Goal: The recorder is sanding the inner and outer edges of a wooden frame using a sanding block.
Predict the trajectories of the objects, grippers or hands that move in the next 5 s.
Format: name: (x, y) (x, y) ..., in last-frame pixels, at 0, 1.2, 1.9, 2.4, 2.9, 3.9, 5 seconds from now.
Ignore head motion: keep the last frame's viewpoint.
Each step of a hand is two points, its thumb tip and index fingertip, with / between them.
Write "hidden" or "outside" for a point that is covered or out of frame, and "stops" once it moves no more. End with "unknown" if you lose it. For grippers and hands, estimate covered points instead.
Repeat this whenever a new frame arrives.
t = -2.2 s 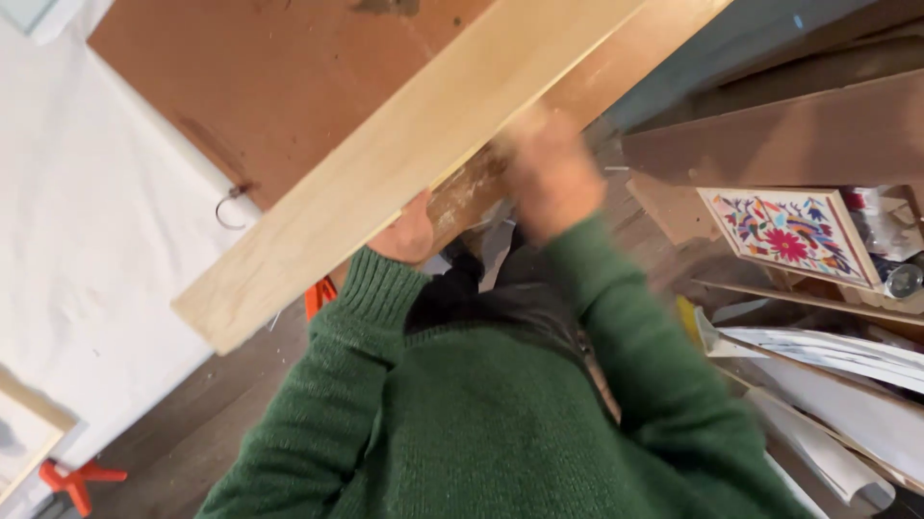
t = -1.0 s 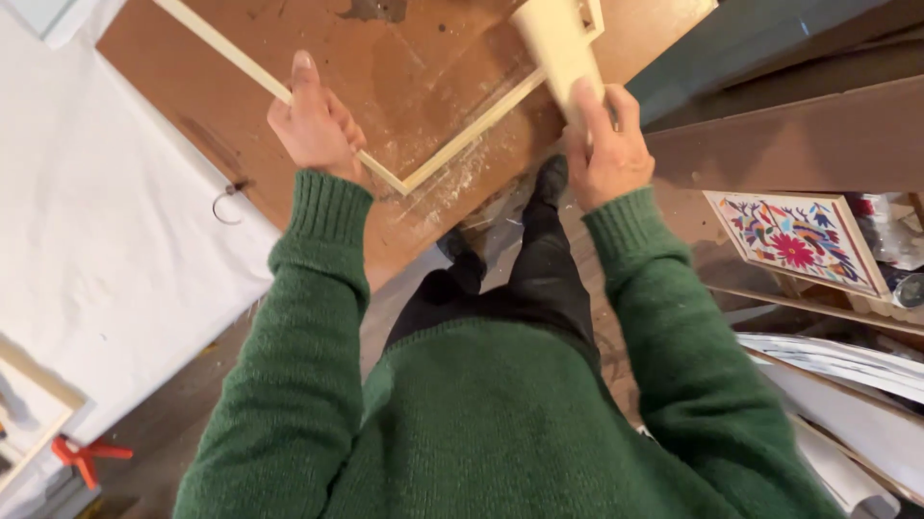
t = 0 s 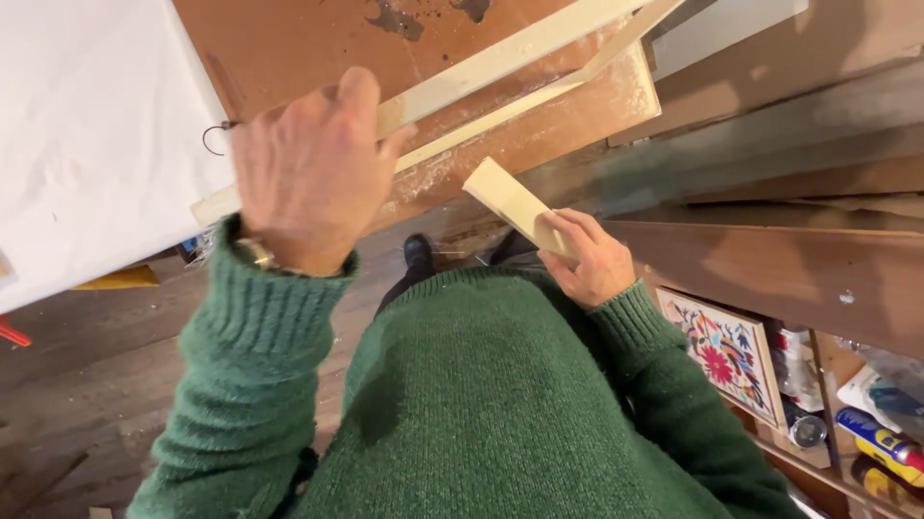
light wooden frame: (462, 101) (337, 100) (334, 95) (311, 88) (337, 106) (339, 113) (392, 95)
pale yellow sanding block: (520, 209) (407, 134) (448, 115) (447, 120) (465, 116) (488, 108) (437, 109)
left hand: (394, 126)/(348, 134) (242, 71)/(258, 103) (243, 72)/(256, 111) (269, 112)/(268, 154) (293, 141)/(287, 176) (293, 144)/(302, 140) (312, 147)/(315, 142)
right hand: (543, 255)/(549, 216) (417, 185)/(430, 165) (456, 175)/(460, 158) (444, 169)/(452, 151) (448, 165)/(457, 145) (464, 150)/(467, 118) (436, 159)/(453, 134)

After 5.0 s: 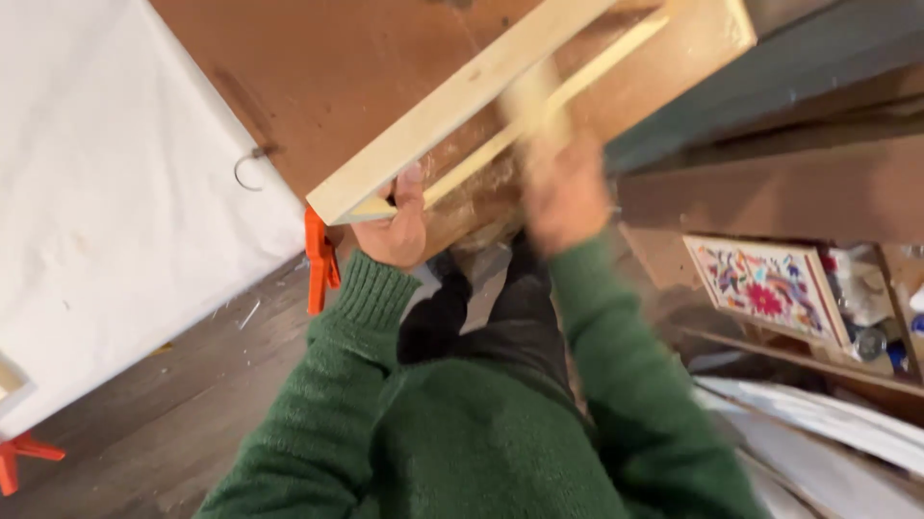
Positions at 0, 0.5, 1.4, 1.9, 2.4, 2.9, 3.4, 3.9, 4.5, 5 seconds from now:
light wooden frame: (498, 108) (506, 116) (468, 121) (422, 89) (421, 91) (419, 63) (411, 25) (428, 7) (482, 73) (497, 103)
pale yellow sanding block: (534, 112) (502, 136) (444, 213) (529, 107) (545, 116) (465, 156) (500, 142) (672, 3) (571, 93) (561, 93)
left hand: (413, 179)/(413, 173) (418, 184)/(411, 171) (402, 173)/(413, 181) (359, 124)/(369, 160) (315, 71)/(320, 112) (317, 61)/(323, 100) (319, 55)/(319, 96) (328, 56)/(334, 93) (381, 145)/(390, 175) (388, 173)/(391, 177)
right hand: (536, 168)/(555, 138) (513, 201)/(519, 160) (454, 269)/(451, 237) (529, 177)/(548, 147) (532, 166)/(551, 128) (509, 213)/(501, 188) (556, 180)/(535, 152) (666, 87)/(673, 50) (603, 153)/(602, 113) (607, 128)/(594, 99)

